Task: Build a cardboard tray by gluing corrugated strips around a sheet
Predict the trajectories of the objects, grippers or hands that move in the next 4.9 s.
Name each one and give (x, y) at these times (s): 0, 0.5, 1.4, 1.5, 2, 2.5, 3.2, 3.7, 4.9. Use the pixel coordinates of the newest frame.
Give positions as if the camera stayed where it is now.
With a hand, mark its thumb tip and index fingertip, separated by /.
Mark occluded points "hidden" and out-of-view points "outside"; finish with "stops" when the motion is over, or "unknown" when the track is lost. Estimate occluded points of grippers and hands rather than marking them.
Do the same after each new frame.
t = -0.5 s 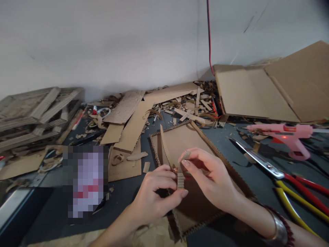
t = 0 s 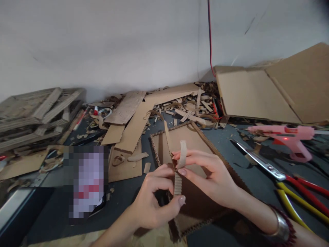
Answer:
corrugated cardboard strip: (176, 172) (175, 173) (178, 173) (176, 174) (174, 180) (178, 178) (177, 180) (182, 178) (180, 181)
left hand: (185, 195)/(177, 209) (186, 186)/(183, 193) (186, 197)/(178, 202) (186, 201)/(176, 205) (191, 195)/(188, 206) (185, 179)/(182, 182) (188, 189)/(179, 194) (192, 199)/(180, 208) (193, 205)/(183, 217)
right hand: (182, 168)/(177, 169) (186, 174)/(178, 180) (185, 173)/(182, 162) (181, 184)/(176, 170) (177, 174)/(175, 173) (183, 171)/(177, 171) (181, 175)/(177, 182) (186, 165)/(181, 170) (186, 164)/(182, 166)

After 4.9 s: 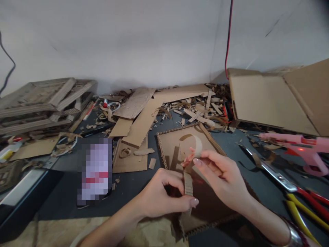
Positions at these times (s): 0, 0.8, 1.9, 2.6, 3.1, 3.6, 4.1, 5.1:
corrugated cardboard strip: (188, 178) (184, 169) (181, 182) (181, 172) (182, 173) (183, 174) (184, 173) (184, 171)
left hand: (200, 202)/(188, 213) (189, 176)/(193, 181) (183, 180)/(190, 201) (186, 174)/(187, 181) (190, 178)/(183, 178) stops
right hand: (195, 162)/(191, 164) (193, 168)/(198, 167) (196, 189)/(190, 204) (195, 172)/(184, 171) (188, 173)/(186, 176) (192, 168)/(191, 175) (188, 172)/(193, 177) (191, 165)/(191, 169)

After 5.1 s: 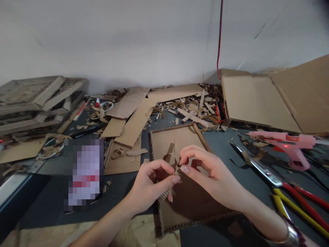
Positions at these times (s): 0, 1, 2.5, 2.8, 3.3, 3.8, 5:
left hand: (180, 179)/(173, 180) (181, 179)/(173, 180) (180, 175)/(175, 176) (181, 175)/(175, 175) (180, 174)/(174, 174) (180, 176)/(177, 176) (180, 179)/(174, 191)
right hand: (181, 165)/(182, 169) (182, 165)/(184, 174) (181, 164)/(185, 173) (182, 161)/(185, 170) (186, 158)/(186, 162) (183, 162)/(188, 160) (182, 169)/(181, 175)

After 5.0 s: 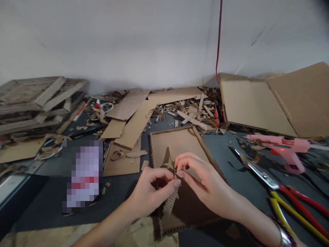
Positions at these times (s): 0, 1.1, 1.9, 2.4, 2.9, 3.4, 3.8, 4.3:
corrugated cardboard strip: (175, 180) (177, 177) (177, 177) (179, 173) (173, 167) (175, 167) (176, 171) (177, 172)
left hand: (180, 180)/(174, 192) (179, 181)/(178, 191) (180, 183)/(171, 194) (180, 179)/(180, 189) (175, 171)/(172, 169) (174, 175)/(175, 174) (176, 178)/(179, 180) (177, 179)/(179, 178)
right hand: (182, 170)/(181, 176) (183, 164)/(182, 167) (181, 168)/(181, 174) (188, 159)/(185, 156) (185, 170)/(176, 165) (186, 170)/(179, 171) (184, 176)/(180, 176) (186, 172)/(182, 179)

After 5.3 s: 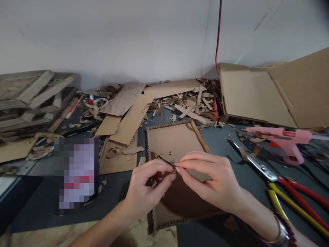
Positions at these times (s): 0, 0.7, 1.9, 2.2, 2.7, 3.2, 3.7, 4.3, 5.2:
corrugated cardboard strip: (174, 167) (177, 169) (175, 169) (176, 169) (175, 168) (174, 165) (172, 166) (173, 175) (170, 169)
left hand: (172, 174)/(175, 175) (174, 177)/(175, 178) (172, 176)/(176, 176) (174, 175)/(176, 174) (173, 172)/(174, 169) (173, 170)/(174, 162) (170, 171)/(174, 165) (168, 179)/(176, 174) (172, 169)/(175, 165)
right hand: (181, 168)/(175, 171) (189, 160)/(184, 164) (182, 168)/(178, 173) (183, 165)/(179, 170) (186, 158)/(182, 164) (191, 153)/(185, 157) (183, 163)/(173, 152) (183, 172)/(178, 168) (181, 162)/(176, 160)

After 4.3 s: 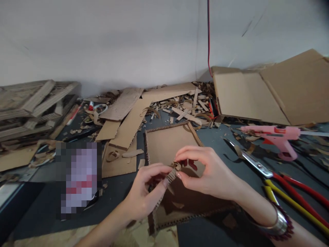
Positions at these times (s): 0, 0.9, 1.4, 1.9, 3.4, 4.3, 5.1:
corrugated cardboard strip: (171, 175) (168, 169) (167, 166) (167, 172) (169, 171) (174, 175) (170, 176)
left hand: (167, 179)/(174, 174) (170, 169)/(173, 166) (169, 170)/(170, 170) (172, 171)/(172, 173) (174, 175)/(174, 181) (176, 180)/(174, 191) (175, 177)/(175, 190)
right hand: (180, 171)/(175, 168) (178, 162)/(173, 160) (174, 168)/(168, 163) (174, 167)/(171, 170) (172, 169)/(171, 166) (174, 162)/(176, 167) (174, 167)/(171, 172)

